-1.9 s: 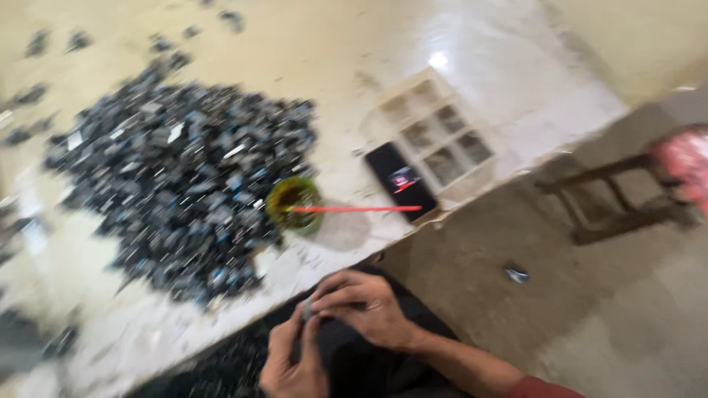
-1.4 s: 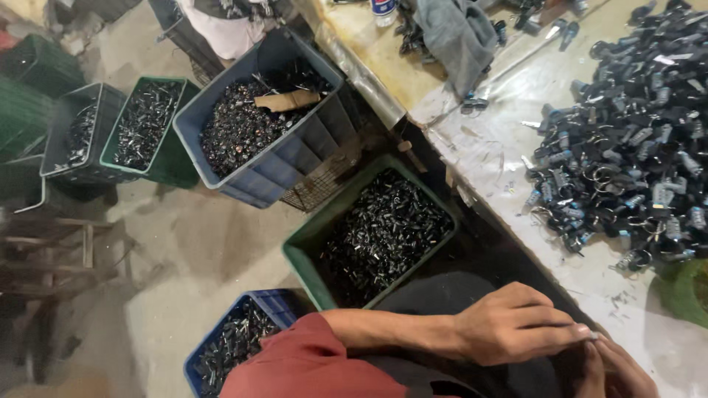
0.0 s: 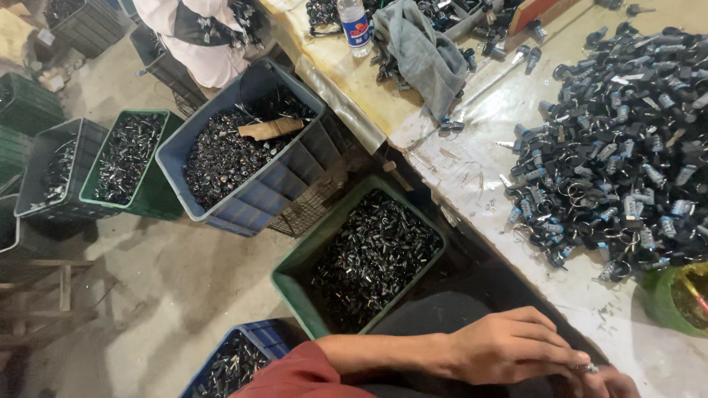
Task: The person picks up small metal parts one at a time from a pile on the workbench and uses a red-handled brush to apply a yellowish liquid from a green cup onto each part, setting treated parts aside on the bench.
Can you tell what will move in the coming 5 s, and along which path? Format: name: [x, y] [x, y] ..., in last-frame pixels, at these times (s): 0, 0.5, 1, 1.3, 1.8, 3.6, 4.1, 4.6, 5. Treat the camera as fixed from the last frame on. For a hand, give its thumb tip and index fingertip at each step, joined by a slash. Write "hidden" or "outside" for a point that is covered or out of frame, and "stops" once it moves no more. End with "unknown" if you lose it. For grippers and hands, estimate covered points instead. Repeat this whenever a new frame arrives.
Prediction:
red-handled brush: [697, 296] outside outside outside outside hidden hidden hidden outside
small lock cylinder with key: [586, 368] [552, 306] [543, 306] [548, 310] [548, 310] hidden hidden hidden hidden
small lock cylinder with key: hidden hidden hidden hidden hidden [568, 264] [597, 340] [582, 337] [588, 360]
left hand: [558, 370]/[581, 354] [547, 324]/[551, 303] [547, 319]/[548, 294] [544, 322]/[548, 296] [542, 320]/[544, 293] [568, 281]/[571, 259] [562, 358]/[579, 336] [556, 348]/[569, 335] [565, 371]/[571, 352]
right hand: [590, 344]/[581, 343] [643, 370]/[625, 365] outside outside outside [554, 331]/[565, 324] unknown

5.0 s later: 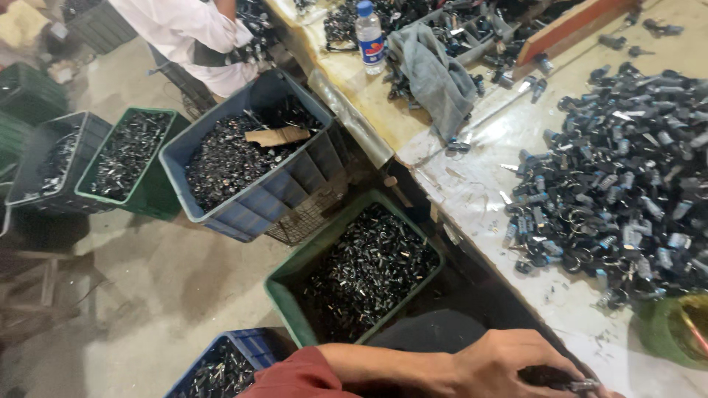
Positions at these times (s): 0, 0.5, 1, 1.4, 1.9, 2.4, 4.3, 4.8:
red-handled brush: [695, 329] [695, 329] outside outside outside outside stops
small lock cylinder with key: [582, 386] [593, 393] [555, 334] [574, 349] [575, 350] hidden hidden hidden
left hand: [561, 394]/[567, 376] outside/[578, 387] [555, 342]/[561, 318] [564, 360]/[573, 336] [562, 359]/[569, 335] [548, 289]/[558, 265] [557, 383]/[587, 377] [551, 389]/[579, 384]
right hand: [576, 359]/[579, 357] [594, 368]/[596, 368] outside outside outside outside unknown

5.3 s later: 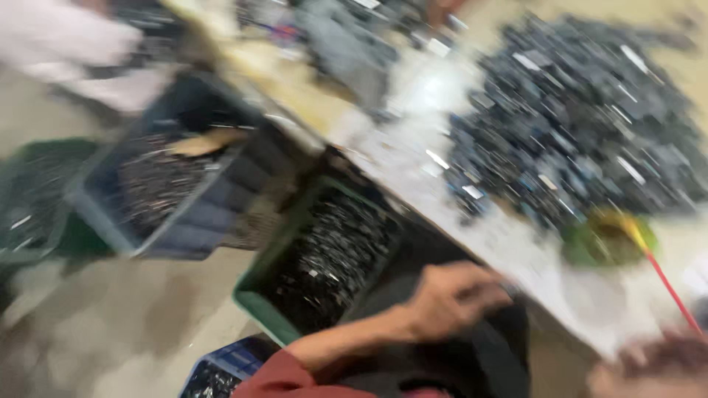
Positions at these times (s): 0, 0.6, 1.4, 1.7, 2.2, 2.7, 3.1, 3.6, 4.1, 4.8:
red-handled brush: [669, 285] [598, 354] [669, 325] [662, 326] [662, 326] [662, 326] [662, 326] [677, 333] [614, 378] [672, 330]
small lock cylinder with key: hidden hidden hidden hidden [478, 293] [528, 338] [530, 337] [520, 316] [512, 288] hidden
left hand: [500, 298]/[500, 279] [494, 291]/[495, 271] [430, 251]/[431, 231] [488, 224]/[482, 211] [484, 306]/[481, 286] [519, 346]/[525, 324] [518, 344]/[528, 329] [512, 327]/[518, 301] [508, 300]/[511, 277] [445, 271]/[422, 229]
right hand: outside/[682, 336] outside/[624, 392] [661, 338]/[673, 326] [562, 340]/[560, 331] [543, 321]/[563, 316] [538, 348]/[548, 340] [532, 351]/[544, 350] outside/[705, 369] outside [663, 346]/[667, 332]

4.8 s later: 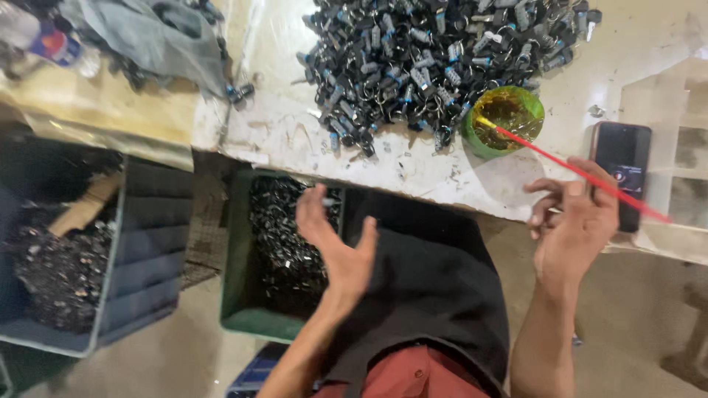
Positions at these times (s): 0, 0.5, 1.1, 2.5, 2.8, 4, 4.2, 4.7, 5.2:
red-handled brush: [573, 169] [573, 166] [573, 166] [573, 166] [573, 166] [537, 231] [529, 238] [576, 170] [579, 166]
small lock cylinder with key: hidden hidden [408, 209] [454, 236] [458, 231] [424, 207] [424, 208] hidden hidden
left hand: [363, 220]/[319, 193] [379, 140]/[371, 136] [399, 214]/[414, 207] [443, 250]/[445, 235] [432, 249]/[451, 220] [425, 221]/[416, 199] [424, 221]/[415, 198] [330, 216]/[308, 190] [376, 168]/[373, 147]
right hand: [571, 186]/[572, 171] [486, 218]/[487, 209] [456, 219]/[479, 183] [463, 249]/[469, 241] [463, 236]/[459, 223] [591, 248]/[564, 238] [584, 250]/[555, 241] [554, 174]/[547, 159] [447, 223]/[459, 194]

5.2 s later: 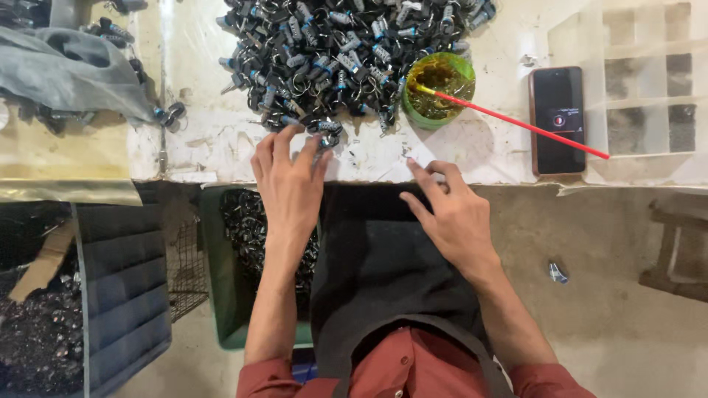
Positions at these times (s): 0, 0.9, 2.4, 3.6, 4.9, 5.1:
small lock cylinder with key: hidden [288, 116] [401, 214] [382, 209] [416, 204] [408, 207]
left hand: [326, 158]/[318, 137] [299, 120]/[291, 104] [399, 217]/[401, 203] [398, 206]/[397, 208] [411, 220]/[414, 203] [400, 214]/[398, 194]
right hand: [407, 197]/[412, 167] [414, 160]/[416, 152] [410, 202]/[407, 194] [415, 220]/[415, 213] [421, 205]/[428, 201] [444, 191]/[444, 180]

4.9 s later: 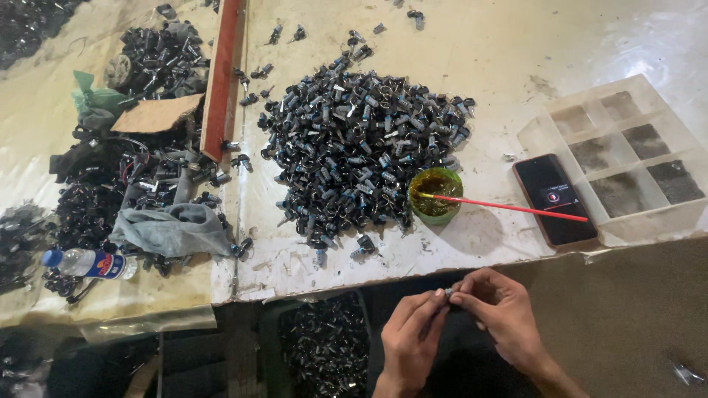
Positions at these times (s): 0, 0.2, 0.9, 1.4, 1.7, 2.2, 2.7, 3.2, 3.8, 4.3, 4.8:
red-handled brush: [502, 207] [502, 207] [509, 281] [543, 241] [497, 220] stops
small lock cylinder with key: [448, 295] [438, 299] [411, 290] [383, 301] hidden hidden hidden hidden hidden hidden hidden
small lock cylinder with key: [366, 244] [366, 244] [366, 244] [366, 244] [366, 244] [334, 292] [394, 285] [425, 283] [386, 273] [422, 284] [435, 284]
left hand: [444, 310]/[440, 292] [432, 306]/[426, 287] [413, 301]/[402, 286] [384, 305]/[371, 293] [367, 289]/[352, 269] [337, 295]/[329, 281] [395, 293]/[392, 279] [421, 290]/[429, 283] [385, 287]/[389, 267] [423, 296]/[417, 277] [435, 303]/[424, 285]
right hand: [457, 297]/[462, 292] [473, 280]/[470, 270] [554, 279]/[530, 284] [581, 246]/[554, 253] [482, 249]/[482, 238] [444, 274]/[439, 262] [438, 254]/[442, 252] [450, 287]/[441, 276] [463, 279]/[457, 267] [451, 281]/[449, 271] [451, 278]/[449, 270]

